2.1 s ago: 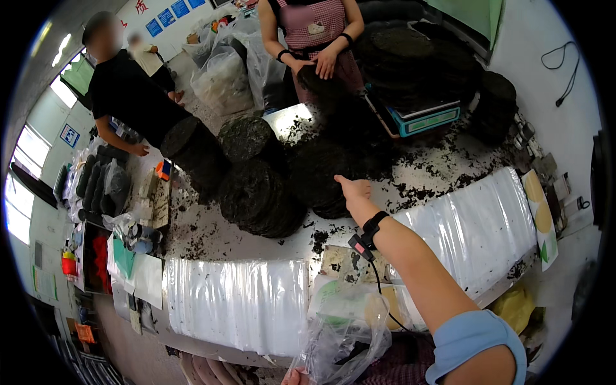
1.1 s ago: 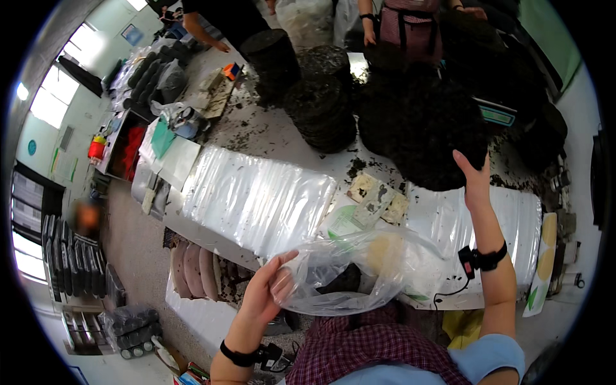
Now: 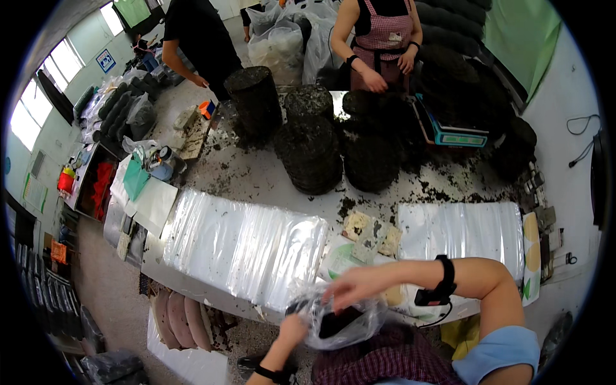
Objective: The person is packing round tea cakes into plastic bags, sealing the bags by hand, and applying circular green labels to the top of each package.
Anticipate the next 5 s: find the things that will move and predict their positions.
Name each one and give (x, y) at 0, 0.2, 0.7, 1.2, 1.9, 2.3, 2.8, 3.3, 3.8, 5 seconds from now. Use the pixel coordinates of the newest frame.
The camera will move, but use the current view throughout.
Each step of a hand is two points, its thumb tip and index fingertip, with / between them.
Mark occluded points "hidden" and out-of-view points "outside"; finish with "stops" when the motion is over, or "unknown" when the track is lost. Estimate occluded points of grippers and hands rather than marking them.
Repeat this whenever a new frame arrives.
clear plastic bag: (339, 316) (338, 320) (317, 307) (309, 320) (327, 351) (323, 316) (328, 318) (347, 310) (326, 290) (323, 357)
stack of round dark tea cakes: (337, 321) (343, 326) (329, 309) hidden hidden hidden hidden hidden hidden hidden
stack of round dark tea cakes: (306, 141) (306, 141) (305, 141) (280, 273) (326, 322) (345, 306) (333, 306) (348, 301) (331, 293) hidden
stack of round dark tea cakes: (372, 164) (372, 164) (372, 164) (372, 164) (372, 164) (372, 164) (372, 164) (372, 164) (367, 165) (328, 334)
left hand: (308, 316)/(306, 308) (312, 324)/(313, 319) (261, 296)/(274, 290) (234, 288)/(241, 280) (268, 289)/(301, 276) (262, 316)/(269, 310) (271, 325)/(274, 313) (311, 304)/(309, 295) (277, 313)/(274, 306) (267, 297)/(292, 289)
right hand: (336, 300)/(327, 289) (324, 162)/(344, 152) (324, 144)/(336, 150) (317, 273)/(327, 237) (320, 327)/(305, 303) (345, 297)/(335, 285) (354, 305)/(349, 276) (365, 270)/(356, 266) (379, 168)/(380, 177) (336, 343)/(331, 295)

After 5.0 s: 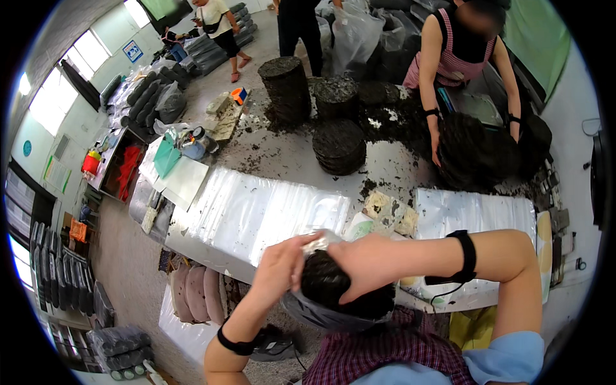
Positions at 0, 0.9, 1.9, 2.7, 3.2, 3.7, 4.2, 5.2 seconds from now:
clear plastic bag: (335, 303) (343, 252) (306, 262) (316, 238) (303, 229) (298, 230) (285, 290) (378, 384)
stack of round dark tea cakes: (342, 284) (341, 262) hidden hidden hidden hidden hidden hidden
stack of round dark tea cakes: (338, 142) (338, 142) (302, 195) (317, 229) (306, 256) (304, 236) hidden hidden
stack of round dark tea cakes: hidden hidden (348, 144) (348, 144) (346, 154) (349, 125) (293, 245) (346, 315)
left hand: (292, 236)/(314, 236) (243, 225)/(267, 223) (214, 202)/(236, 195) (220, 193)/(253, 184) (164, 228)/(186, 215) (184, 220)/(207, 206) (188, 215)/(216, 204) (61, 313)/(48, 255)
right hand: (348, 294)/(348, 250) (354, 151)/(355, 140) (341, 214)/(332, 155) (341, 232)/(336, 192) (362, 159)/(377, 165) (373, 136)/(369, 139) (337, 229)/(318, 195) unknown

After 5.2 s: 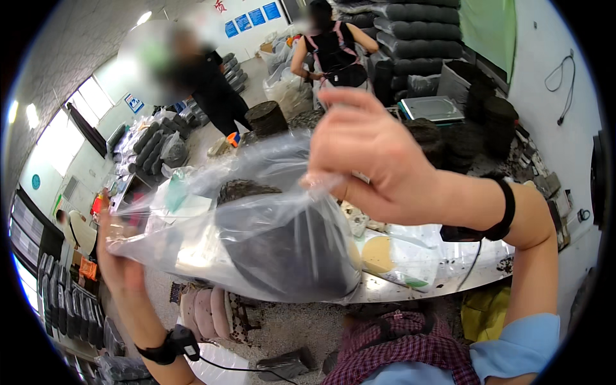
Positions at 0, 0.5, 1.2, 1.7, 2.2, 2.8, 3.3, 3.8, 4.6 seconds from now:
clear plastic bag: (260, 231) (536, 206) (490, 255) (503, 242) (500, 239) (491, 243) (496, 247) (530, 196) (555, 175)
stack of round dark tea cakes: (262, 217) (509, 209) (448, 254) (472, 243) (468, 242) (449, 250) (462, 257) (526, 200) (557, 191)
left hand: (109, 211)/(110, 189) (500, 110)/(440, 68) (445, 242)/(446, 246) (447, 251)/(443, 251) (448, 247)/(443, 245) (425, 268)/(416, 259) (440, 259)/(439, 254) (457, 188)/(459, 181) (513, 96)/(516, 96)
right hand: (317, 176)/(324, 177) (562, 119)/(549, 121) (528, 239)/(525, 248) (541, 226)/(539, 226) (512, 235)/(507, 218) (486, 247)/(481, 226) (459, 244)/(448, 223) (539, 168)/(540, 168) (566, 192)/(565, 159)

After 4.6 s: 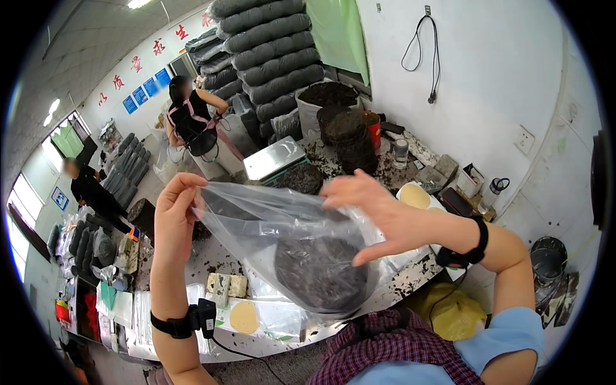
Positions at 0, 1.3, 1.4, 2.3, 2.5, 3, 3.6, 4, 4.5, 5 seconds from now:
clear plastic bag: (303, 250) (337, 251) (338, 247) (342, 243) (341, 241) (350, 256) (346, 266) (334, 257) (332, 263) (336, 262)
stack of round dark tea cakes: (318, 268) (337, 251) (338, 247) (343, 241) (341, 240) (350, 255) (346, 266) (334, 257) (332, 263) (336, 262)
left hand: (195, 187)/(201, 182) (207, 230)/(192, 209) (311, 255)/(315, 236) (286, 242)/(290, 234) (280, 241)/(287, 225) (333, 247)/(306, 224) (351, 266)/(353, 263) (350, 270)/(346, 265) (325, 264)/(317, 264) (337, 288)/(337, 294)
right hand: (351, 257)/(337, 211) (380, 211)/(368, 215) (375, 210)/(364, 217) (348, 214)/(337, 209) (364, 195)/(355, 202) (336, 241)/(324, 231) (330, 250)/(325, 243) (350, 257)/(347, 235) (333, 256)/(324, 246) (359, 245)/(367, 234)

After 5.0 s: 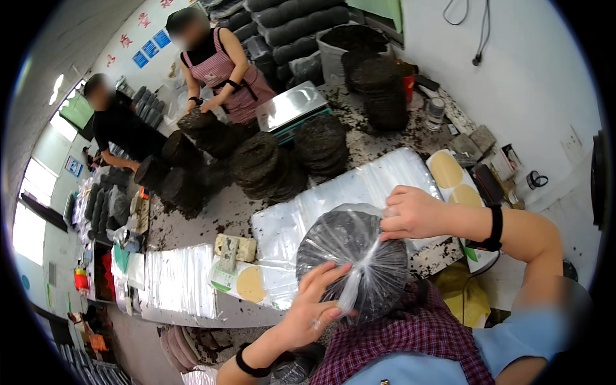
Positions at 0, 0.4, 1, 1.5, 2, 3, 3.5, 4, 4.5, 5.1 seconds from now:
clear plastic bag: (352, 265) (366, 270) (381, 259) (386, 249) (393, 237) (370, 238) (382, 233) (392, 214) (414, 198) (415, 225)
stack of round dark tea cakes: (352, 265) (366, 270) (376, 260) (382, 251) (382, 240) hidden hidden hidden hidden hidden
round green label: (479, 254) (479, 254) (479, 254) (479, 254) (479, 241) (384, 241) (380, 217) (435, 182) (473, 194) hidden
left hand: (350, 308)/(350, 305) (357, 270)/(357, 257) (347, 263)/(351, 262) (352, 292)/(342, 289) (370, 262)/(376, 246) (374, 230)/(368, 207) (350, 232)/(341, 195) (335, 221)/(327, 200) (387, 193)/(383, 170) (382, 236)/(371, 211)
right hand: (384, 241)/(395, 227) (361, 274)/(356, 260) (366, 273)/(363, 224) (392, 240)/(393, 234) (459, 257)/(466, 249) (397, 280)/(388, 251) (371, 238)/(369, 195) (435, 190)/(435, 169) (428, 195)/(433, 180) (481, 197)/(480, 195)

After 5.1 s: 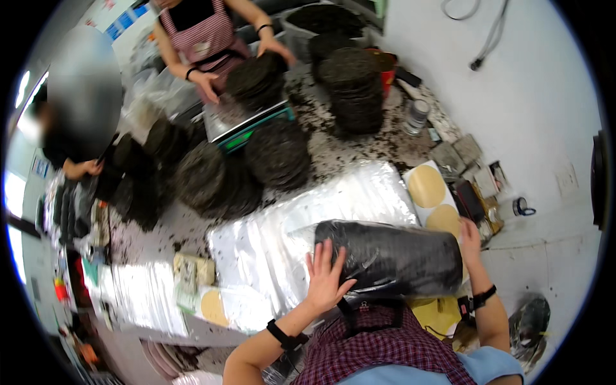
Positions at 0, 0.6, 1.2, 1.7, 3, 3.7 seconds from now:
clear plastic bag: (387, 258) (276, 346) hidden hidden hidden hidden
clear plastic bag: hidden (344, 249) (363, 235) (348, 269) (324, 324) (323, 331)
left hand: (350, 275)/(337, 248) outside/(224, 382) (281, 372)/(277, 364) (318, 280)/(331, 272) (281, 336)/(290, 333) (294, 338)/(297, 338)
right hand: (463, 226)/(461, 220) (314, 305)/(309, 295) (371, 252)/(376, 250) (370, 297)/(371, 299) (308, 344)/(312, 333) (295, 357)/(302, 346)

